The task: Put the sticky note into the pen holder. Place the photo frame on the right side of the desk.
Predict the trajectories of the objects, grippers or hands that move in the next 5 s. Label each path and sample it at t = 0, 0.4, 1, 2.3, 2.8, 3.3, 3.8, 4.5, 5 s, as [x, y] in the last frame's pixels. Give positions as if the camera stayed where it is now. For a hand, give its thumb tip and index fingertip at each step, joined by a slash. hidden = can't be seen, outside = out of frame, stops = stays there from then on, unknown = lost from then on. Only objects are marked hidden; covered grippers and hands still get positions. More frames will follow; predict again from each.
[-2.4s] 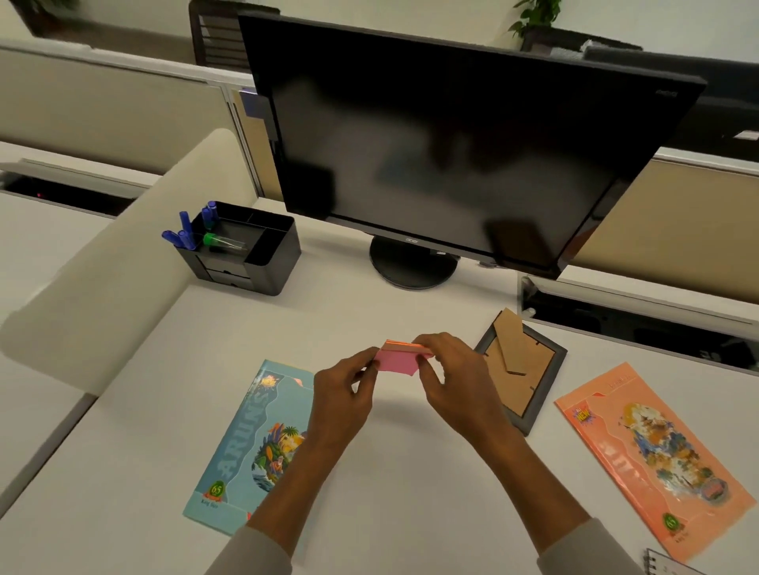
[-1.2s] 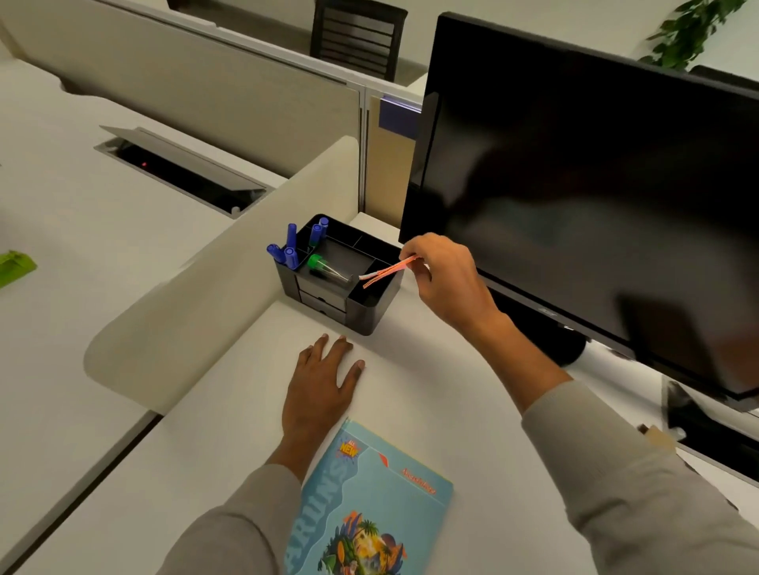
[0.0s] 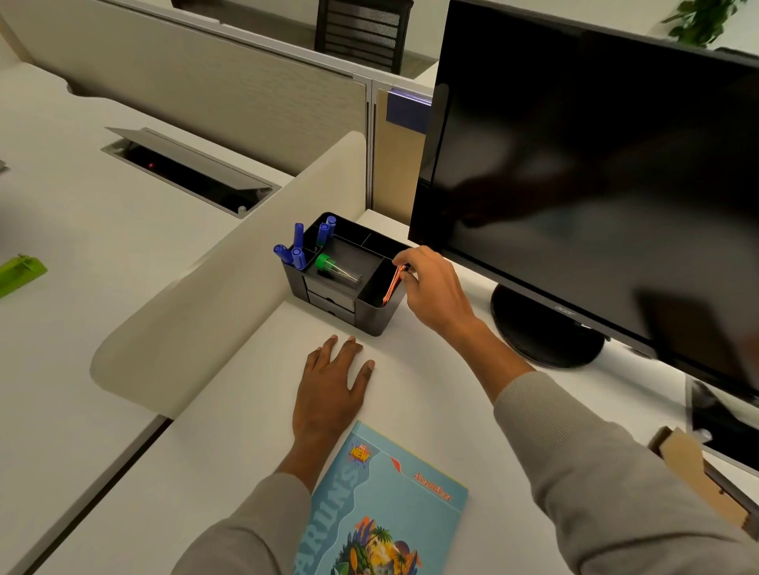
dark brown photo frame: [706, 480] [706, 480] [706, 480] [706, 480] [703, 542] [700, 562] outside outside outside
left hand: [366, 363]/[356, 343] [368, 365]/[355, 342] [416, 391]/[407, 382] outside [651, 559]/[613, 505] outside/[616, 543] outside [652, 537]/[618, 487] [683, 559]/[659, 523]
right hand: [404, 271]/[396, 261] [434, 321]/[427, 315] [510, 435]/[500, 435] outside outside outside outside outside/[691, 547] outside/[690, 563]

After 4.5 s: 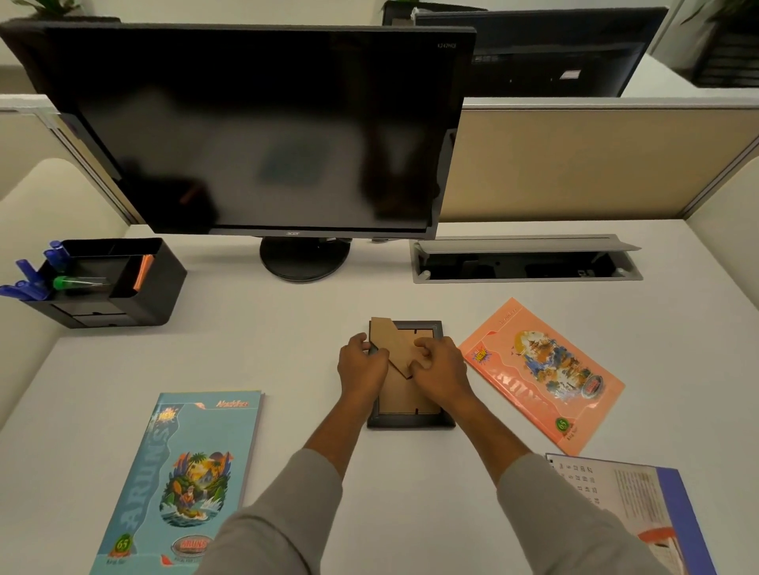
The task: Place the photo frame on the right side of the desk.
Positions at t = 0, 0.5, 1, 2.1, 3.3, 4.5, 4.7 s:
dark brown photo frame: [407, 373] [409, 374] [409, 373] [408, 373] [417, 346] [408, 333] [409, 335]
left hand: [382, 348]/[365, 332] [396, 349]/[383, 337] [410, 367]/[391, 345] [375, 371]/[359, 361] [369, 350]/[374, 332] [353, 319]/[375, 333] [358, 324]/[374, 331]
right hand: [410, 362]/[414, 342] [421, 364]/[413, 351] [424, 366]/[412, 352] [450, 376]/[451, 363] [465, 366]/[460, 340] [447, 341]/[441, 325] [446, 342]/[441, 326]

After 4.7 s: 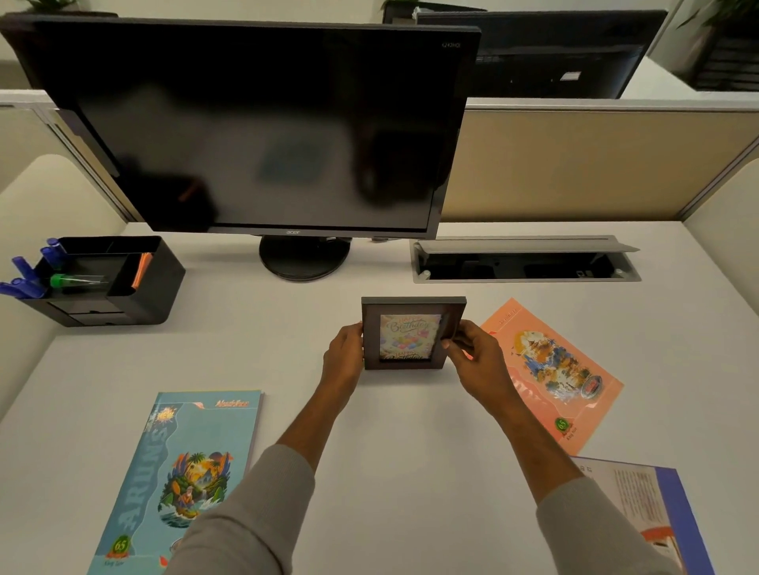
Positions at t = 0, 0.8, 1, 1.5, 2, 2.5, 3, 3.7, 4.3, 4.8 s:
dark brown photo frame: [409, 334] [409, 330] [408, 330] [409, 329] [408, 330] [434, 330] [522, 316] [664, 287] [700, 275] [686, 277]
left hand: [359, 324]/[374, 330] [361, 320]/[384, 322] [355, 309]/[383, 316] [362, 316]/[385, 320] [357, 311]/[390, 316] [382, 306]/[416, 312] [461, 285]/[499, 301] [498, 316]/[476, 303] [515, 336]/[482, 305] [514, 337]/[483, 304]
right hand: [447, 342]/[442, 326] [446, 333]/[443, 316] [445, 332]/[443, 315] [441, 352]/[436, 336] [444, 353]/[440, 336] [464, 351]/[459, 334] [551, 347]/[545, 328] [680, 321]/[673, 309] [712, 304]/[709, 294] [700, 307]/[695, 298]

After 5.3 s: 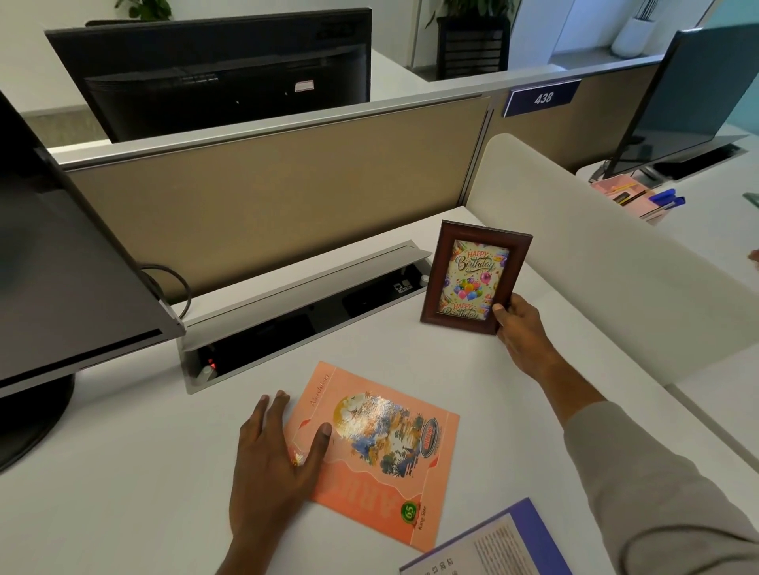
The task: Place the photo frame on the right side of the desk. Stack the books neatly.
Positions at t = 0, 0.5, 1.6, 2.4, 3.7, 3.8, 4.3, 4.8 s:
orange notebook: [370, 451] [370, 451] [370, 451] [370, 451] [370, 451] [370, 451] [366, 454] [334, 465]
left hand: [322, 429]/[283, 393] [323, 428]/[285, 393] [322, 428]/[285, 393] [322, 429]/[285, 393] [277, 420]/[251, 408] [268, 438]/[241, 431] [339, 487]/[325, 496] [294, 485]/[265, 477]
right hand: [494, 306]/[489, 294] [488, 315]/[489, 299] [498, 323]/[495, 305] [494, 328]/[492, 310] [390, 400]/[395, 375] [388, 406]/[392, 381] [379, 425]/[386, 388] [358, 439]/[367, 405]

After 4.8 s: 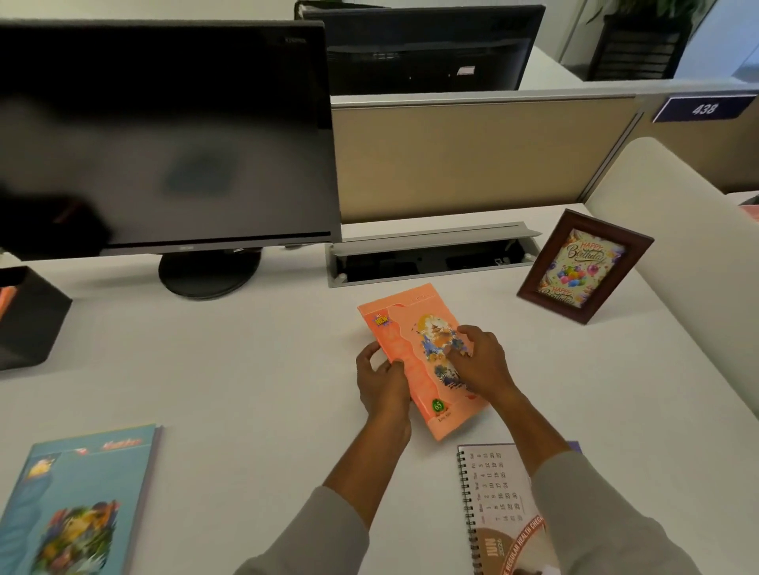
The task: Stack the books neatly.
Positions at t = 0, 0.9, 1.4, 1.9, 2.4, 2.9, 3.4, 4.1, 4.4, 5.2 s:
orange notebook: [427, 358] [251, 404] [141, 478] [105, 521] [94, 522] [105, 498] [212, 380] [291, 377] [293, 373] [297, 358]
light blue notebook: [74, 512] [74, 512] [74, 512] [74, 512] [74, 512] outside [259, 447] [313, 315] [314, 315] hidden
left hand: [402, 353]/[384, 342] [174, 403]/[175, 391] [45, 474]/[57, 458] [35, 519]/[19, 513] [28, 512]/[2, 513] [22, 496]/[28, 474] [131, 392]/[135, 371] [212, 388]/[215, 362] [214, 390]/[219, 362] [226, 383]/[229, 359]
right hand: [447, 350]/[457, 331] [302, 390]/[299, 372] [188, 459]/[193, 443] [127, 525]/[143, 503] [110, 530]/[137, 504] [168, 486]/[180, 464] [274, 370]/[274, 350] [352, 377]/[343, 350] [353, 372]/[340, 358] [358, 360]/[348, 342]

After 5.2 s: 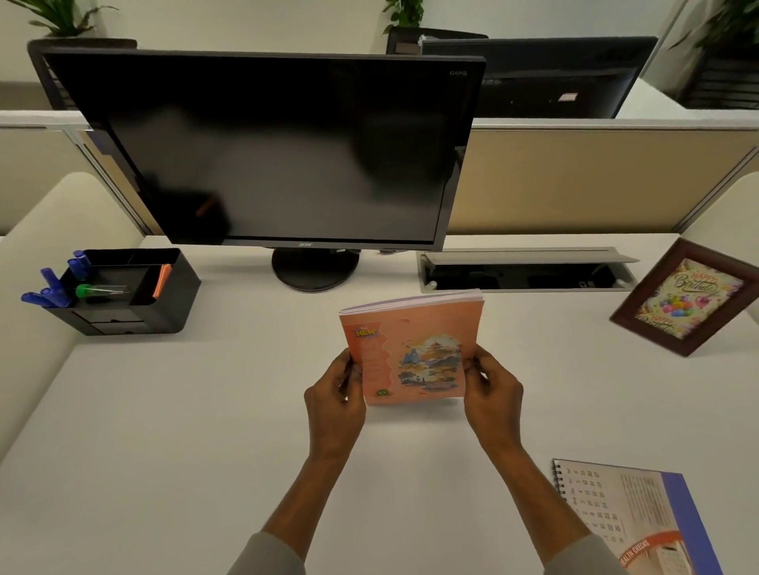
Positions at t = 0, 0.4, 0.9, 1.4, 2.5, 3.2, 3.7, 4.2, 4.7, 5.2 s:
orange notebook: [413, 352] [447, 321] [504, 330] [525, 334] [527, 340] [534, 336] [543, 327] stops
left hand: [354, 366]/[358, 346] [409, 359]/[402, 350] [497, 376]/[493, 373] [516, 373]/[516, 369] [489, 378]/[466, 351] [492, 376]/[482, 361] [502, 365]/[494, 366] [505, 364]/[494, 353] [502, 363]/[498, 363] [511, 371]/[488, 345]
right hand: [472, 361]/[463, 343] [504, 304]/[496, 288] [528, 295]/[507, 282] [530, 306]/[522, 290] [571, 375]/[586, 359] [602, 386]/[595, 371] [611, 369]/[605, 356] [612, 365]/[606, 354] [611, 368]/[607, 358] [606, 372]/[621, 353]

